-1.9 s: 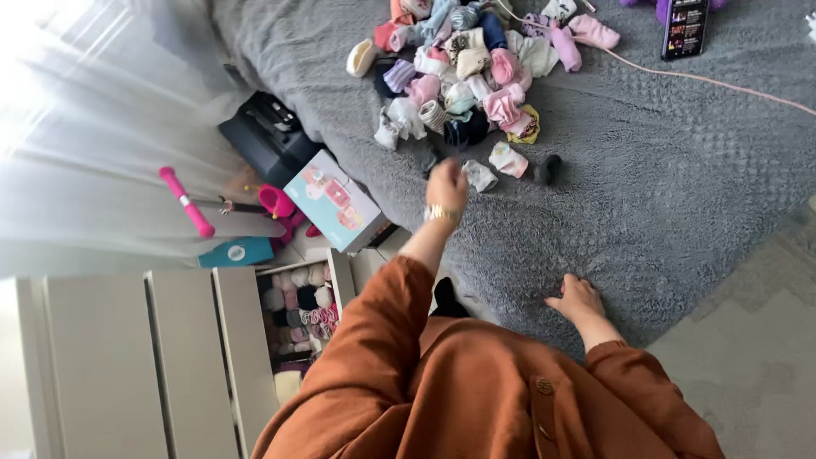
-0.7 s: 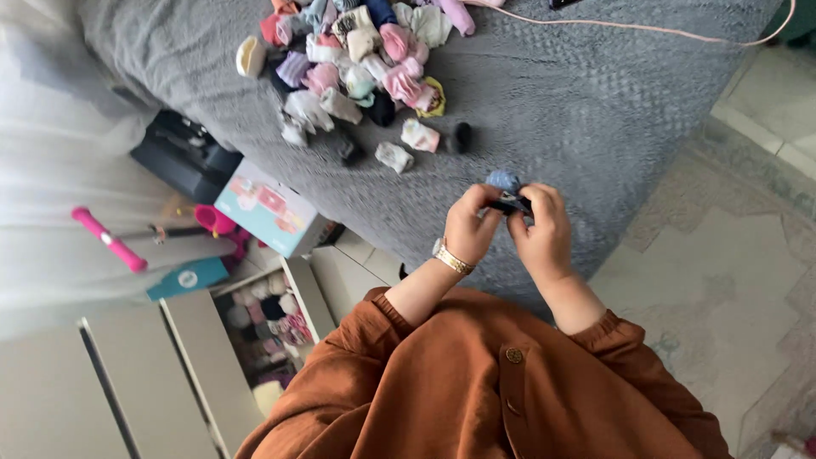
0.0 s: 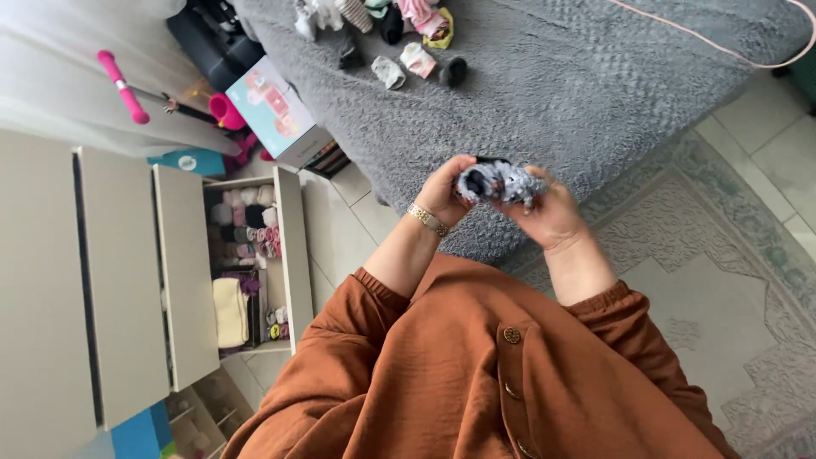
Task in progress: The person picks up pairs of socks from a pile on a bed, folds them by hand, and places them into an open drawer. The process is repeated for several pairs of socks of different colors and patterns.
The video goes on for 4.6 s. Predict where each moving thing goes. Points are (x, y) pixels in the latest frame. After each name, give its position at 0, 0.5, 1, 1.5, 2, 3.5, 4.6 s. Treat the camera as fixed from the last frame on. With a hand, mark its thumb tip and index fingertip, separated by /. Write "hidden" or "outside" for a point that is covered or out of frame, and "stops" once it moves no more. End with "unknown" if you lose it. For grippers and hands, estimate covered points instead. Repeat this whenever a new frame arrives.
blue patterned sock with navy trim: (479, 182) (435, 158) (481, 157) (484, 156) (481, 159) (476, 158) (473, 183)
blue patterned sock with navy trim: (518, 185) (499, 153) (468, 134) stops
left hand: (471, 158)/(470, 161) (408, 136)/(412, 139) (470, 167)/(465, 143) (471, 161)/(475, 127) (474, 162)/(459, 137) (417, 171)/(415, 163) (443, 187)/(443, 161)
right hand: (533, 165)/(515, 167) (521, 160)/(533, 143) (500, 153)/(494, 149) (490, 165)/(484, 146) (485, 154)/(495, 163) (520, 135)/(519, 127) (480, 187)/(479, 178)

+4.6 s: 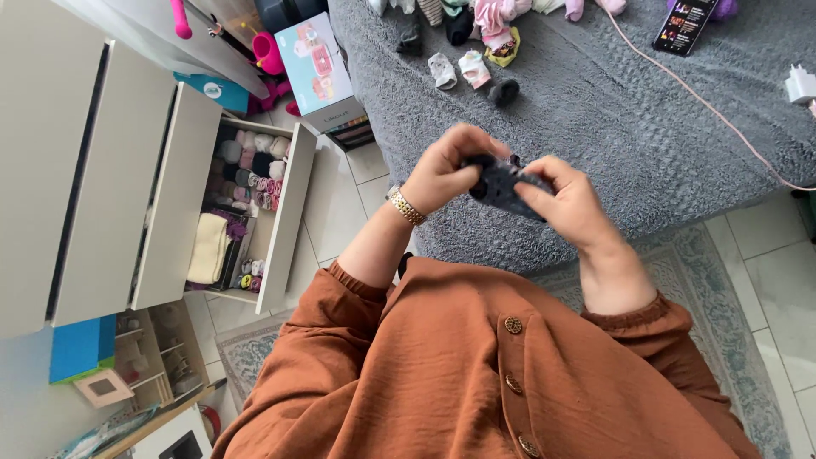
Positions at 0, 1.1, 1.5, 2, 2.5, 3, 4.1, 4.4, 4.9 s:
blue patterned sock with navy trim: (507, 187) (525, 154) (531, 169) (543, 163) (539, 161) (534, 189) (537, 185) (548, 174) (564, 132)
left hand: (485, 180)/(495, 154) (483, 147)/(479, 139) (514, 178)/(518, 152) (518, 169)/(519, 160) (500, 162)/(500, 161) (518, 164)/(518, 153) (527, 167)/(512, 172) (514, 144)/(507, 153) (501, 167)/(506, 165)
right hand: (517, 192)/(517, 183) (566, 166)/(560, 159) (534, 176)/(535, 155) (531, 173)/(539, 165) (546, 177)/(549, 174) (529, 169)/(540, 168) (532, 186)/(528, 174) (538, 182)/(535, 176) (537, 187)/(551, 166)

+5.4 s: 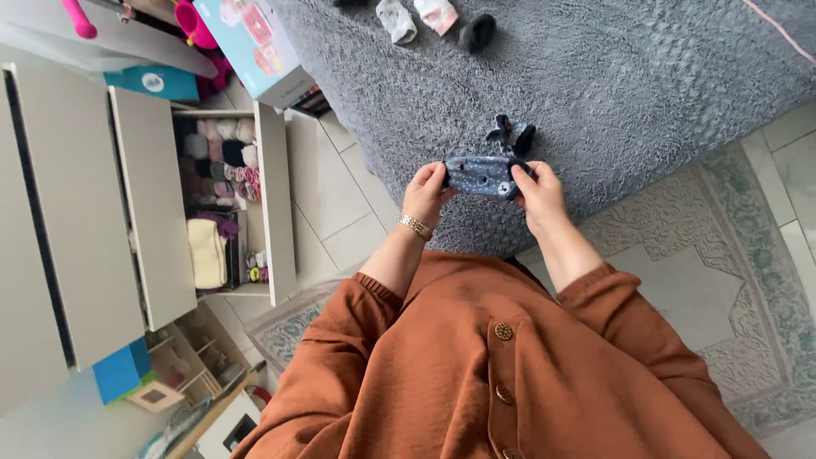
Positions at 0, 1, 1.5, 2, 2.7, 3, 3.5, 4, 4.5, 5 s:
blue patterned sock with navy trim: (485, 177) (476, 214) stops
blue patterned sock with navy trim: (513, 135) (506, 120) (523, 133) (550, 162) (542, 209) (555, 177) (544, 151) (497, 182) (503, 204) (510, 177)
left hand: (438, 166)/(444, 164) (475, 106)/(474, 108) (536, 145)/(522, 141) (531, 158)/(528, 151) (524, 193)/(539, 188) (530, 182)/(548, 154) (476, 131)/(480, 119) (479, 149)/(463, 148) (511, 178)/(488, 164) (504, 148)/(492, 97)
right hand: (516, 167)/(518, 169) (547, 134)/(550, 134) (543, 161)/(544, 144) (563, 149)/(573, 142) (547, 134)/(534, 130) (612, 136)/(571, 142) (612, 136)/(605, 134) (543, 163)/(537, 150) (538, 136)/(532, 123) (531, 144)/(544, 127)

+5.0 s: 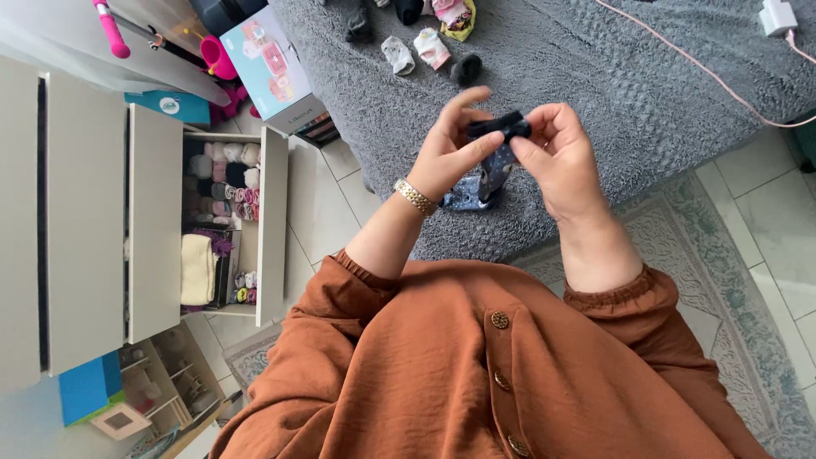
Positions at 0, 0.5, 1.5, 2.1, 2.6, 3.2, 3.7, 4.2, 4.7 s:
blue patterned sock with navy trim: (463, 195) (463, 195) (463, 195) (463, 195) (463, 195) (463, 195) (463, 195) (463, 195) (450, 137)
blue patterned sock with navy trim: (497, 153) (487, 181) (487, 157) (479, 161) (476, 147) (515, 149) (488, 197) (475, 192) (473, 191)
left hand: (493, 141)/(485, 99) (496, 144)/(475, 136) (480, 137)/(469, 125) (463, 118)/(464, 117) (438, 111)/(440, 109) (507, 173)/(506, 158) (452, 188)/(456, 189) (449, 195)/(442, 192) (448, 192)/(440, 190)
right hand: (516, 140)/(528, 125) (499, 163)/(503, 145) (525, 149)/(526, 148) (496, 165)/(495, 159) (527, 162)/(525, 156) (521, 164)/(514, 157) (517, 189)/(512, 187) (500, 185)/(507, 181) (497, 190)/(505, 182)

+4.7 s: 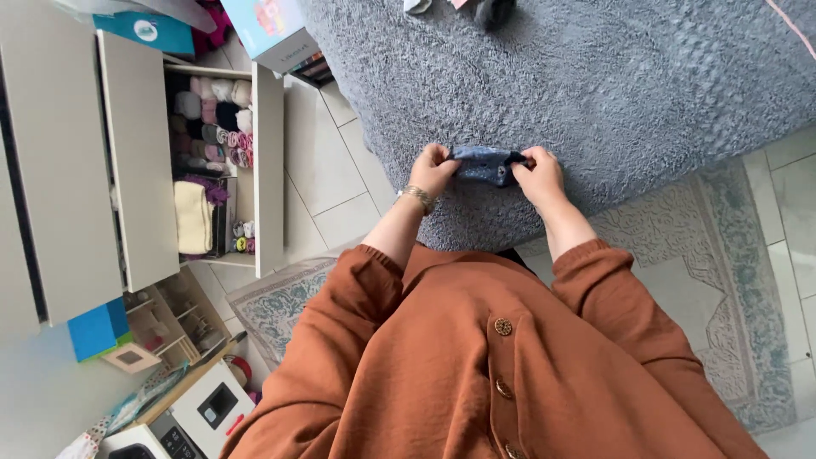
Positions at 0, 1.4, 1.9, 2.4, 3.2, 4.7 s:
blue patterned sock with navy trim: (486, 170) (524, 233) (527, 247) (537, 259) (542, 259) (538, 252)
blue patterned sock with navy trim: (486, 162) (507, 133) (513, 144) (520, 152) (522, 151) (516, 146)
left hand: (457, 162)/(449, 158) (500, 143)/(509, 93) (505, 132)/(510, 103) (514, 165)/(527, 103) (515, 146)/(517, 109) (507, 157)/(504, 138)
right hand: (513, 162)/(522, 153) (520, 131)/(522, 100) (543, 119)/(535, 105) (545, 118)/(558, 108) (552, 123)/(547, 118) (536, 150)/(536, 138)

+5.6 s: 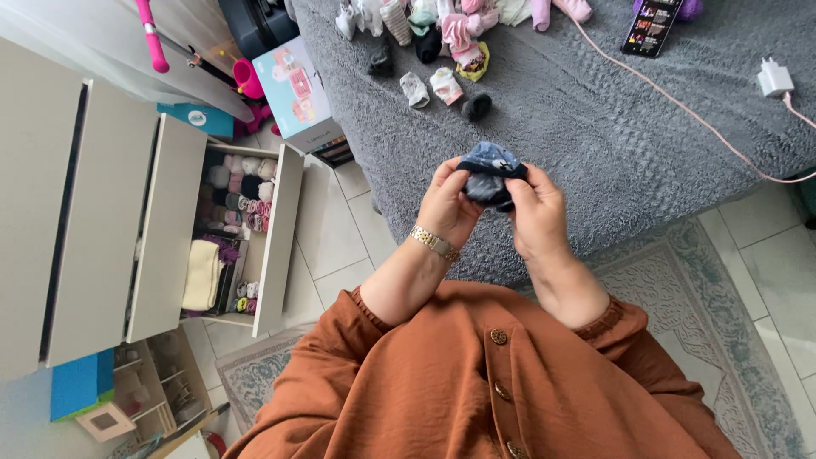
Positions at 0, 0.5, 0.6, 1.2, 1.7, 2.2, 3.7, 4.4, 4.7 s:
blue patterned sock with navy trim: (490, 177) (491, 198) (491, 197) (474, 235) (361, 323) (207, 457) (188, 292) (179, 289) (187, 289)
blue patterned sock with navy trim: (491, 172) (491, 197) (491, 196) (474, 235) (361, 323) (207, 457) (188, 292) (179, 289) (187, 289)
left hand: (464, 168)/(465, 162) (476, 175)/(478, 178) (476, 172)/(483, 177) (441, 206)/(460, 216) (328, 317)/(342, 315) outside (193, 290)/(182, 292) (183, 289)/(170, 288) (190, 292)/(180, 289)
right hand: (513, 178)/(507, 167) (514, 185)/(519, 178) (514, 184)/(519, 177) (493, 221)/(479, 214) (370, 308)/(360, 300) (237, 446)/(195, 438) (251, 332)/(256, 326) (197, 283)/(193, 278) (195, 289)/(198, 286)

